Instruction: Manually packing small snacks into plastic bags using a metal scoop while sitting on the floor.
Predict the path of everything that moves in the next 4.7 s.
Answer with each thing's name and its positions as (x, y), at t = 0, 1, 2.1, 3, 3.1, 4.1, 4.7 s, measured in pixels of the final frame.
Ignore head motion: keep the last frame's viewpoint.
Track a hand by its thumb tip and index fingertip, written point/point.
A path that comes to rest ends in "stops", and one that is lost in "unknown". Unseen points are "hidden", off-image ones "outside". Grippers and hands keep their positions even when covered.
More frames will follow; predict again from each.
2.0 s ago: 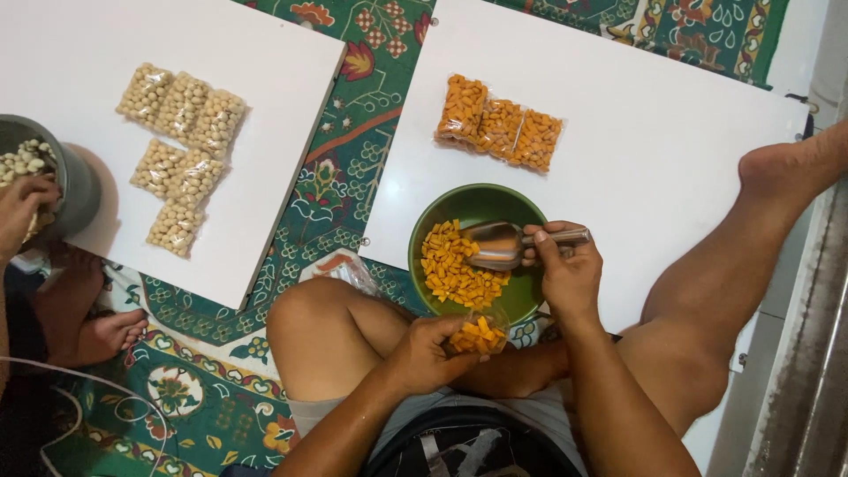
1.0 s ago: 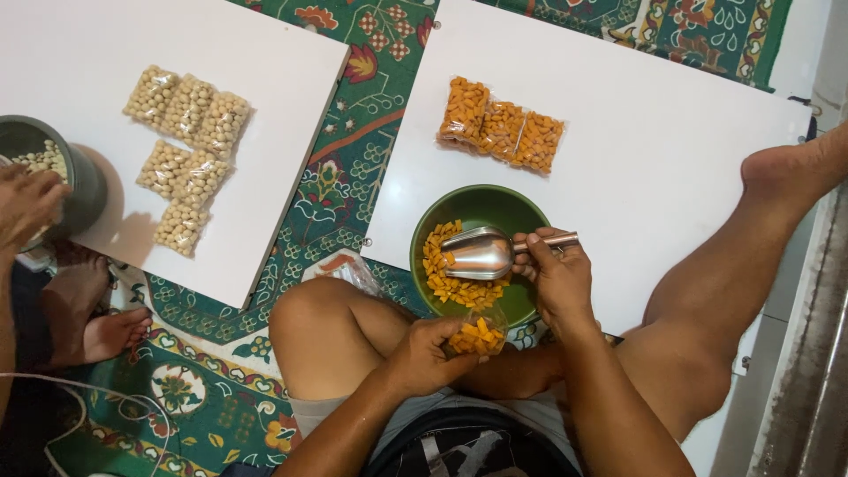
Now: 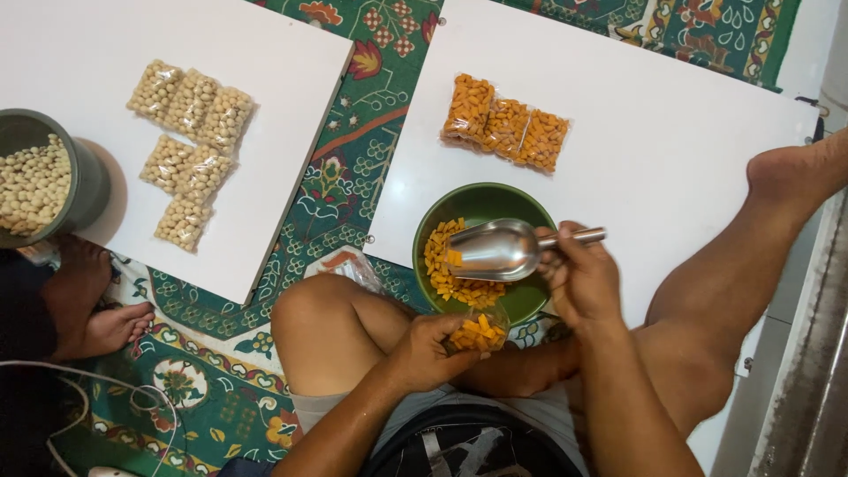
metal scoop: (510, 248) (559, 259) (528, 267) stops
clear bag of orange snacks: (478, 331) (469, 305) (530, 314) (532, 310) (533, 313) (512, 316) (508, 313)
left hand: (479, 357)/(485, 335) (475, 339)/(466, 291) (520, 326)/(541, 289) (548, 333)/(542, 300) (551, 331)/(544, 302) (531, 309)/(529, 293) (516, 290)/(520, 278)
right hand: (565, 233)/(561, 225) (637, 245)/(632, 247) (537, 354)/(559, 271) (555, 290)/(557, 281) (556, 289)/(558, 281) (533, 287)/(532, 289) (512, 302)/(522, 278)

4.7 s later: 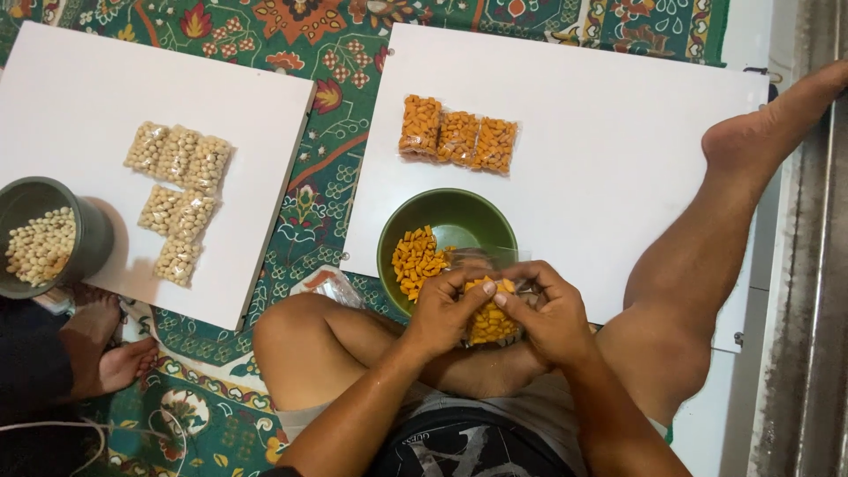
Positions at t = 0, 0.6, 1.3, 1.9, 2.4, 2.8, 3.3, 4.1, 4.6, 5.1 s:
clear bag of orange snacks: (490, 311) (491, 314) (495, 353) (496, 355) (494, 358) (494, 363) (492, 370) (495, 366) (498, 367) (500, 372)
left hand: (493, 287)/(498, 276) (493, 292)/(501, 283) (476, 351)/(483, 335) (478, 356)/(487, 346) (477, 362)/(487, 352) (474, 368)/(480, 351) (473, 365)/(478, 342) (470, 364)/(474, 338) (470, 361)/(482, 343) (486, 381)/(492, 347)
right hand: (494, 300)/(503, 276) (516, 282)/(518, 285) (518, 349)/(510, 350) (512, 373)/(512, 349) (513, 373)/(507, 363) (516, 379)/(511, 362) (521, 381)/(516, 367) (524, 383)/(523, 371) (524, 377)/(526, 340) (523, 380)/(524, 343)

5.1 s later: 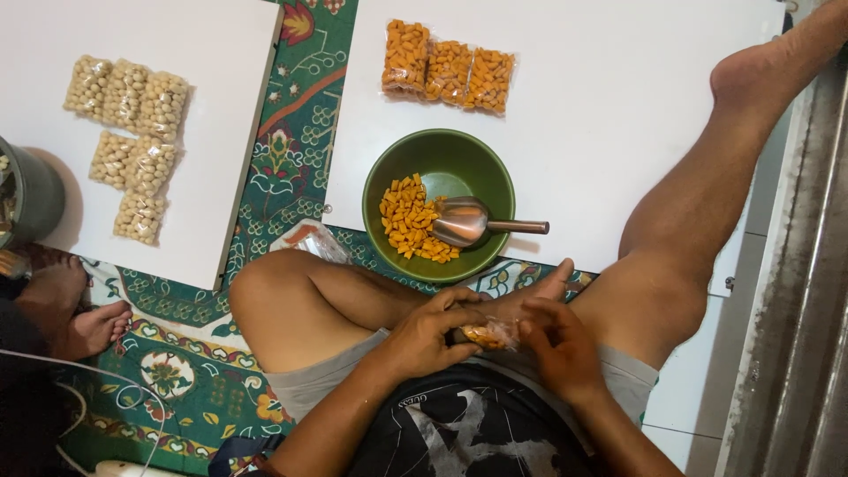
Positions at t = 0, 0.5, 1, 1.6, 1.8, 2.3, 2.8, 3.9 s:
clear bag of orange snacks: (486, 334) (489, 323) (491, 320) (497, 257) (563, 159) (475, 81) (447, 77) (450, 77)
left hand: (472, 345)/(478, 310) (472, 337)/(482, 307) (486, 317)/(479, 307) (472, 262)/(466, 237) (383, 195)/(375, 177) (335, 181)/(335, 179) stops
right hand: (509, 340)/(509, 303) (498, 342)/(499, 307) (514, 285)/(491, 295) (486, 267)/(496, 237) (567, 158)/(575, 144) (473, 70)/(489, 78) (442, 63)/(463, 78) (465, 72)/(487, 50)

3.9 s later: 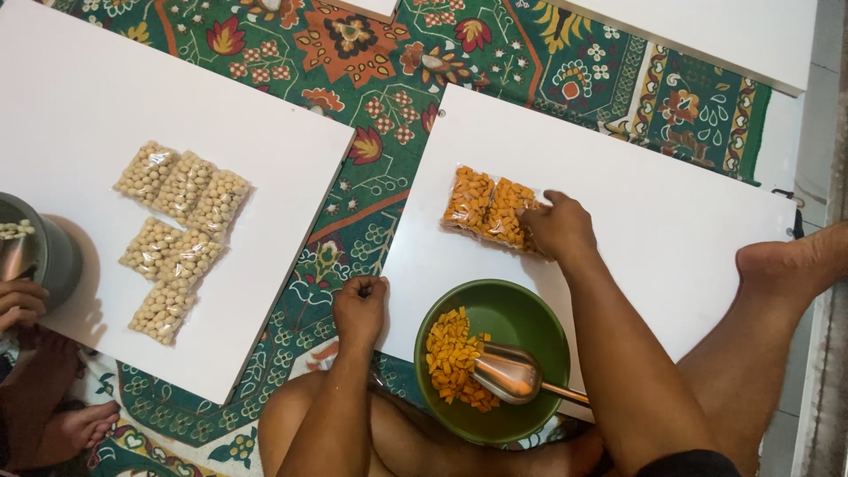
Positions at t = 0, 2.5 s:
right hand: (528, 216)/(546, 198) outside

